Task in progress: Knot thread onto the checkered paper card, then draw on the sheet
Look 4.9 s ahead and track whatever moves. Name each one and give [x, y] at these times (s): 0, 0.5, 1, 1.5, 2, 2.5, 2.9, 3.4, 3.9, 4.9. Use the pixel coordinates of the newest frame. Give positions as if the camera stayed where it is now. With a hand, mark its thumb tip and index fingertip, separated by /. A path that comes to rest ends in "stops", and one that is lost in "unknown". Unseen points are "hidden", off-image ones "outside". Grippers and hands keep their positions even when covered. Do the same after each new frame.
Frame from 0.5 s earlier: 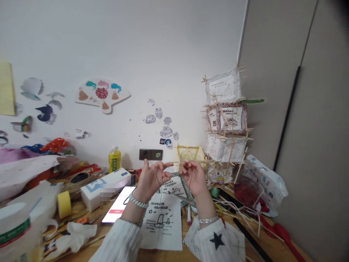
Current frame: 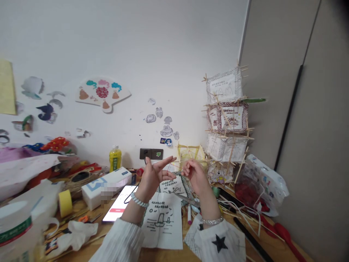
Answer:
thin red thread: [173, 171] [167, 172] [168, 173] [167, 174] [164, 174] [160, 176] [156, 175] [150, 183] [151, 183] [163, 172]
left hand: [151, 156]/[173, 157] [165, 166]/[171, 155] [165, 169]/[167, 156] [166, 163]/[167, 168] [164, 162]/[163, 172] [162, 160]/[163, 168] [154, 155]/[155, 166] [153, 153]/[154, 165] [154, 154]/[154, 165] [158, 152]/[161, 164]
right hand: [189, 162]/[190, 169] [171, 174]/[169, 176] [173, 177]/[173, 181] [172, 178]/[171, 182] [170, 181]/[169, 185] [165, 186]/[162, 191] [159, 185]/[166, 194] [152, 195]/[162, 204] [154, 193]/[164, 203] [174, 178]/[181, 188]

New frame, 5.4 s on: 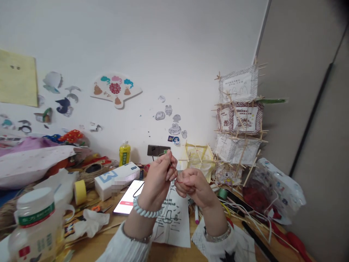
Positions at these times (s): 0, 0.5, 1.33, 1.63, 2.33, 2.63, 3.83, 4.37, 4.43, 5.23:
thin red thread: [177, 172] [188, 160] [198, 161] [196, 166] [197, 176] [201, 165] [188, 171] stops
left hand: [172, 149]/[175, 163] [178, 156]/[178, 161] [170, 155]/[170, 159] [152, 155]/[151, 161] [133, 169]/[130, 174] [161, 169]/[164, 161] [187, 166]/[184, 171] [185, 165]/[184, 172] [186, 166]/[184, 173] [182, 162]/[182, 169]
right hand: [182, 181]/[193, 189] [206, 158]/[202, 163] [234, 162]/[234, 160] [253, 171]/[255, 173] [282, 179]/[286, 181] [247, 165]/[248, 163] [192, 170]/[189, 162] [188, 174]/[184, 172] [188, 172]/[185, 174] [187, 169]/[188, 175]

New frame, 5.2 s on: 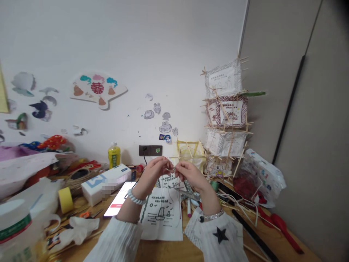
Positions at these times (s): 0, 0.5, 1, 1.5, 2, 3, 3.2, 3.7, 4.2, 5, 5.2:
thin red thread: [173, 169] [184, 157] [169, 170] [174, 169] [175, 172] [171, 170] [170, 170] [166, 175] [165, 175] [166, 177] [163, 179]
left hand: [168, 160]/[169, 167] [159, 156]/[157, 160] [157, 153]/[157, 160] [166, 170]/[164, 175] [168, 178]/[165, 184] [161, 157]/[161, 165] [160, 157]/[161, 165] [159, 157]/[158, 167] [161, 157]/[169, 158] [162, 156]/[166, 162] [163, 156]/[167, 160]
right hand: [175, 166]/[176, 172] [209, 151]/[210, 158] [184, 185]/[178, 179] [183, 172]/[181, 176] [183, 163]/[182, 166] [193, 158]/[193, 159] [194, 158]/[194, 158] [195, 157]/[196, 159] [169, 173]/[169, 174] [173, 184]/[173, 191] [170, 188]/[171, 195]

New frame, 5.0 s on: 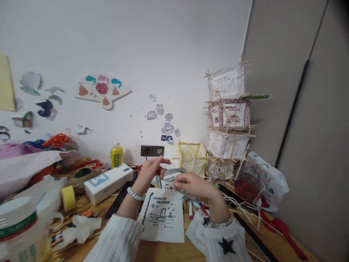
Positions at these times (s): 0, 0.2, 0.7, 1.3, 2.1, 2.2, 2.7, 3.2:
thin red thread: [169, 178] [166, 180] [167, 178] [178, 169] [180, 169] [181, 168] [184, 166] [185, 164]
left hand: [165, 157]/[170, 163] [166, 157]/[170, 161] [163, 155]/[168, 159] [173, 165]/[174, 154] [181, 166]/[177, 154] [182, 168]/[178, 154] [183, 165]/[177, 149] [183, 166]/[179, 145]
right hand: [176, 185]/[176, 193] [173, 189]/[174, 196] [173, 193]/[174, 200] [183, 173]/[181, 180] [181, 166]/[181, 168] [183, 165]/[183, 168] [185, 163]/[185, 165] [187, 163]/[187, 166]

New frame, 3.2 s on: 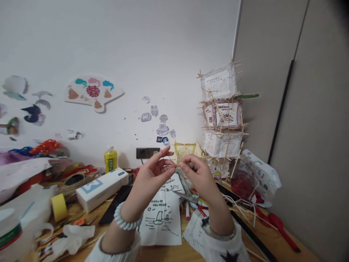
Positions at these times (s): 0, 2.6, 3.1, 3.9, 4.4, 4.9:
thin red thread: [178, 166] [169, 161] [171, 164] [175, 169] [177, 174] [170, 173]
left hand: [176, 168]/[172, 147] [123, 164]/[120, 170] unknown
right hand: [180, 164]/[180, 167] [222, 162]/[219, 158] unknown

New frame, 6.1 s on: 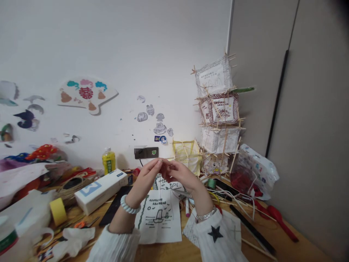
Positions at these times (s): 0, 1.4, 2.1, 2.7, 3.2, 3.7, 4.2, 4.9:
thin red thread: [162, 167] [169, 168] [166, 161] [175, 163] [173, 165] [175, 164] [170, 170] [174, 181]
left hand: [164, 161]/[170, 165] [153, 156]/[161, 160] [146, 158]/[143, 170] [159, 173]/[158, 184] [157, 159]/[165, 162] [163, 163]/[164, 170] [165, 163]/[167, 172] [175, 183]/[175, 186]
right hand: [164, 170]/[165, 170] [175, 173]/[177, 181] [194, 152]/[192, 155] [197, 152]/[192, 150] [186, 154]/[182, 158] [191, 151]/[187, 155] [178, 175]/[175, 173] [177, 183]/[180, 187]

